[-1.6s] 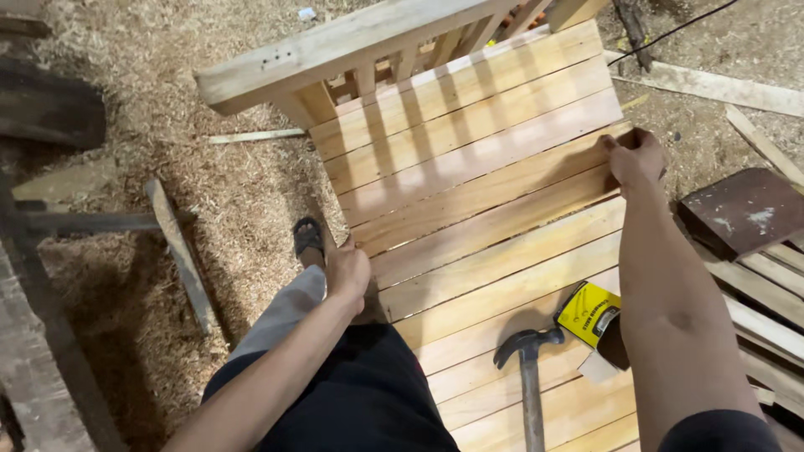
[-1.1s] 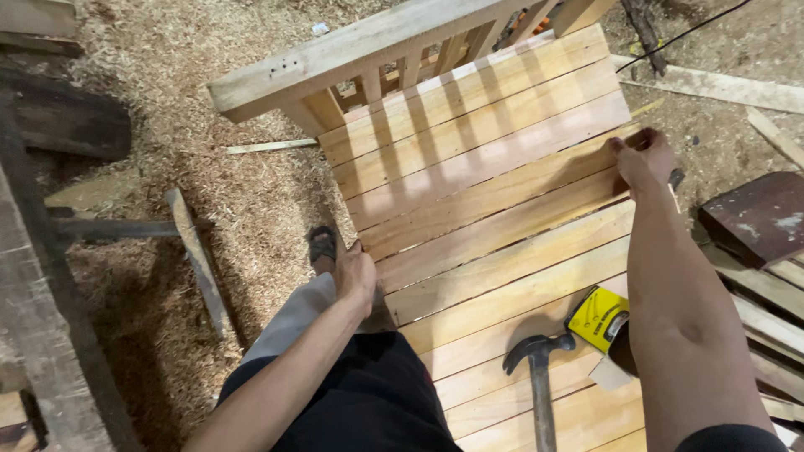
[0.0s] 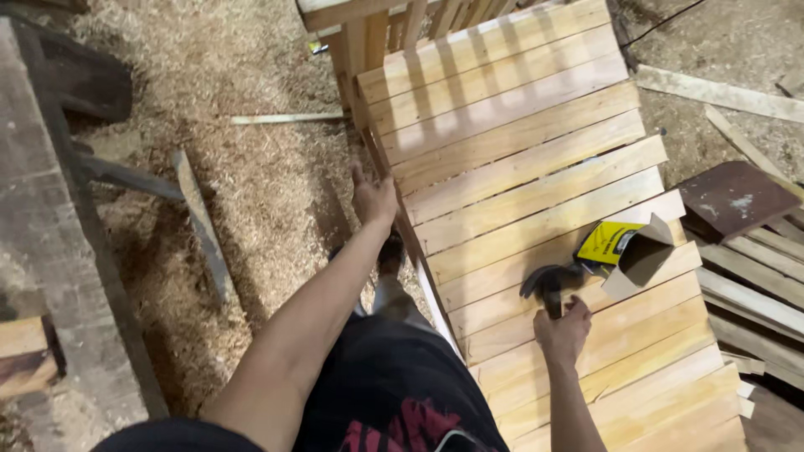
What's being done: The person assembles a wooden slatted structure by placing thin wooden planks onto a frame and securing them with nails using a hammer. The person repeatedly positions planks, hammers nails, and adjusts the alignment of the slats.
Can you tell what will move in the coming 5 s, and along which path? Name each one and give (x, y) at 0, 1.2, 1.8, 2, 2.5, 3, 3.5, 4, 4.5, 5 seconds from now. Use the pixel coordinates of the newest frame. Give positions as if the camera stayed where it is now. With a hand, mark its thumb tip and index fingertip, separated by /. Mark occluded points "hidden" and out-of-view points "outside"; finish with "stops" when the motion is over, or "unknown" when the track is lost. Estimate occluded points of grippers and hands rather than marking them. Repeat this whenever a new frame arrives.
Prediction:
claw hammer: (554, 311) (438, 162) (425, 158) (435, 151) (445, 191) (434, 195) (449, 194) (449, 218) (461, 211) (481, 229)
left hand: (390, 167)/(349, 151) (379, 125)/(370, 119) (377, 122)/(373, 122) (379, 128)/(372, 126) (391, 156)/(388, 157) (390, 158)/(388, 162) (400, 185)/(395, 180) (400, 185)/(398, 181) (403, 187)/(401, 186) (401, 188)/(399, 190)
right hand: (544, 305)/(571, 293) (428, 171)/(433, 183) (414, 155)/(421, 162) (428, 159)/(433, 170) (435, 193)/(441, 204) (424, 193)/(431, 195) (439, 196)/(445, 209) (439, 217)/(445, 229) (453, 230)/(452, 234) (473, 228)/(479, 231)

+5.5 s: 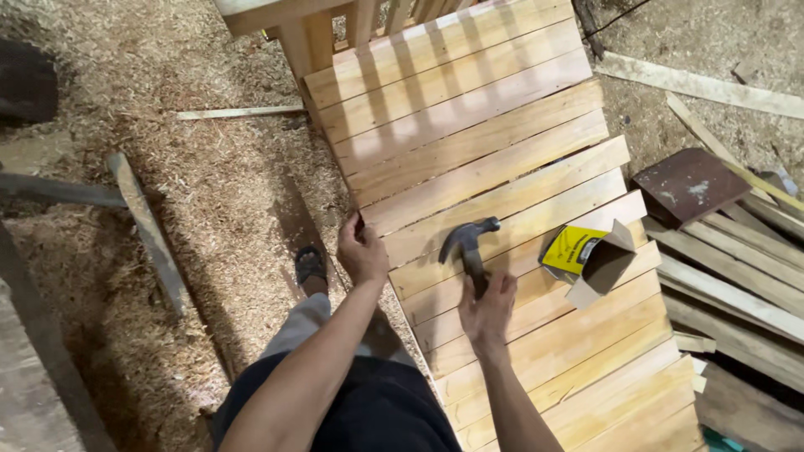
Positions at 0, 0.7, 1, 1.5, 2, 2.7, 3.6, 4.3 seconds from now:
right hand: (468, 276)/(488, 269) (574, 118)/(606, 98) (572, 127)/(594, 117) (574, 127)/(597, 119) (573, 125)/(598, 116) (573, 125)/(598, 116) (572, 125)/(589, 124) (501, 181)/(507, 180)

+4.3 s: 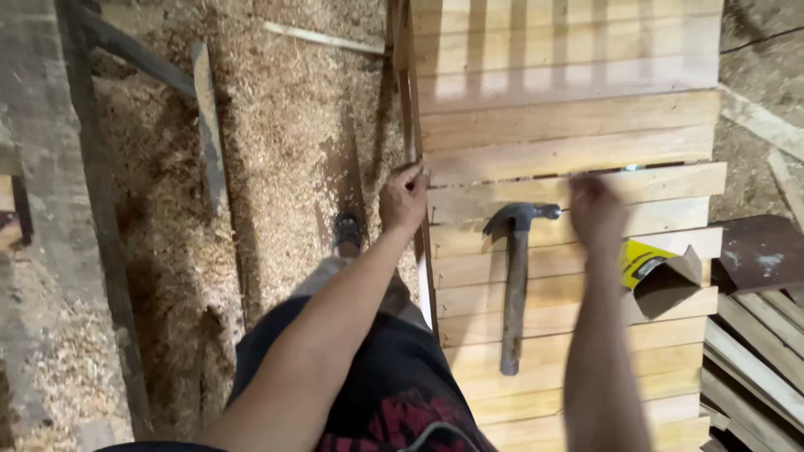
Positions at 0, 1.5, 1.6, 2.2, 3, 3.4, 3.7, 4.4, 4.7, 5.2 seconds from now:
claw hammer: (516, 269) (474, 246) (474, 247) (471, 245) (503, 217) (536, 249) (513, 290) (510, 296) stops
left hand: (424, 177)/(422, 167) (424, 175)/(423, 166) (426, 177)/(424, 167) (427, 180)/(426, 170) (421, 183)/(420, 171) (429, 205)/(425, 190) (424, 209)/(422, 191) stops
right hand: (574, 174)/(579, 176) (467, 225)/(469, 220) (466, 227)/(471, 219) (465, 225)/(468, 226) (492, 210)/(490, 218) (525, 235)/(536, 241) (500, 285)/(519, 284) (674, 149)/(701, 147) (673, 164)/(693, 169) (677, 164)/(695, 170)

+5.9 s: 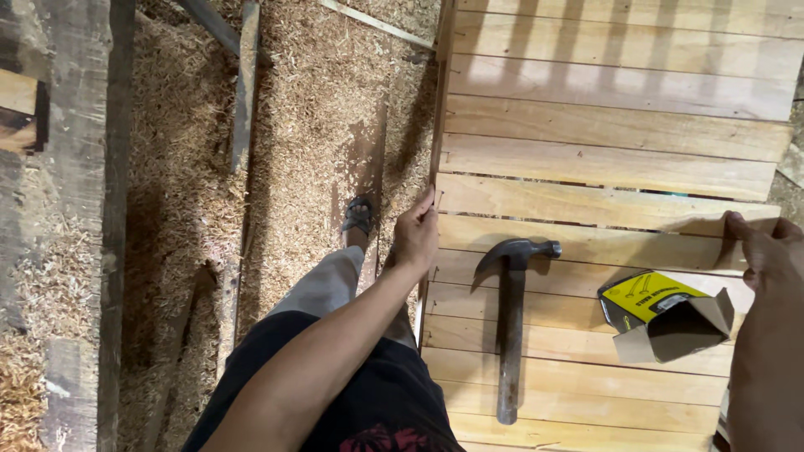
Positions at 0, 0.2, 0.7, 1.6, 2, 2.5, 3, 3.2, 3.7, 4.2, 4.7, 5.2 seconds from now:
right hand: (725, 209)/(742, 223) (727, 207)/(746, 214) (726, 208)/(744, 220) (728, 212)/(754, 221) (728, 213)/(752, 221) (728, 212)/(753, 221) (729, 210)/(750, 218) (730, 211)/(756, 218) (730, 212)/(755, 219) (764, 167)/outside (506, 287)/(534, 270) (495, 297)/(522, 288)

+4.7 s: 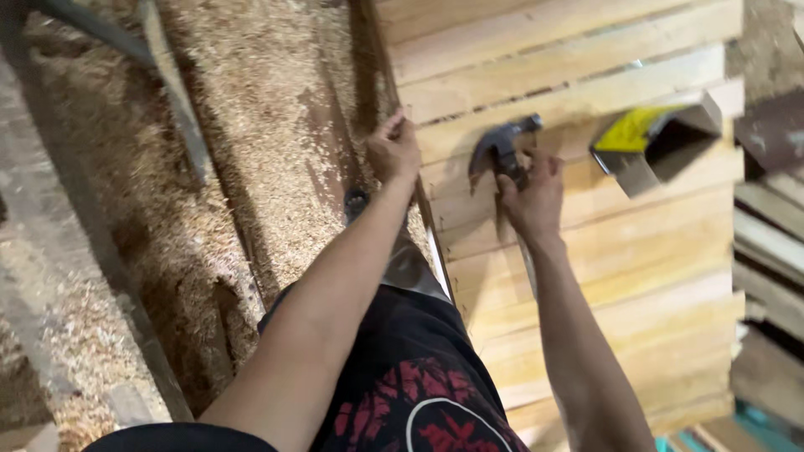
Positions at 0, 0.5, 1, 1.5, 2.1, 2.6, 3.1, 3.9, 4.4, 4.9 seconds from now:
claw hammer: (515, 188) (512, 187) (477, 156) (461, 167) (487, 149) (518, 221) (523, 226) stops
yellow cardboard nail box: (655, 141) (655, 141) (655, 141) (655, 141) (655, 141) (655, 141) (646, 136) (656, 210) stops
left hand: (408, 122)/(401, 112) (405, 118)/(399, 106) (412, 114)/(404, 105) (414, 120)/(406, 114) (408, 125)/(401, 118) (411, 150)/(407, 137) (399, 142)/(393, 131) (409, 154)/(397, 140) stops
right hand: (503, 177)/(523, 150) (496, 191)/(518, 171) (467, 171)/(471, 168) (456, 174)/(464, 161) (477, 160)/(485, 160) (525, 221)/(548, 207) (605, 158)/(626, 148) (547, 130)/(552, 87) (540, 126)/(556, 92) (539, 127)/(553, 92)

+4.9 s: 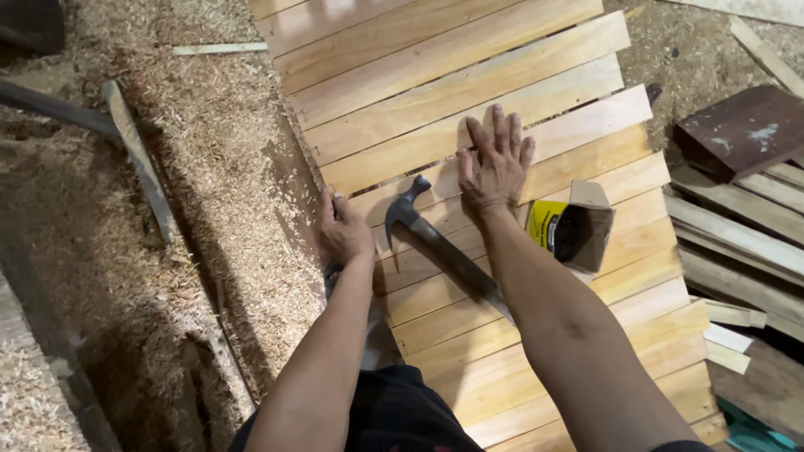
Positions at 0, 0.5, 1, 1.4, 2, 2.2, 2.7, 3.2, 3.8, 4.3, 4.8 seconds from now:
claw hammer: (446, 255) (446, 255) (446, 255) (446, 255) (446, 255) (446, 255) (446, 255) (446, 255) (441, 239) (397, 232) (377, 218)
left hand: (337, 195)/(325, 185) (344, 192)/(330, 181) (349, 194)/(335, 181) (353, 197)/(337, 182) (357, 196)/(343, 182) (353, 196)/(340, 182) (351, 194)/(336, 181) (351, 191)/(341, 180) (351, 184)/(351, 181) (350, 181)/(349, 176) (347, 183)/(344, 175)
right hand: (462, 154)/(470, 119) (466, 146)/(473, 117) (474, 148)/(479, 119) (480, 152)/(482, 121) (481, 150)/(482, 121) (479, 150)/(481, 122) (476, 149)/(477, 120) (477, 148)/(481, 121) (446, 236)/(460, 222) (406, 225)/(408, 230) (383, 213)/(386, 202)

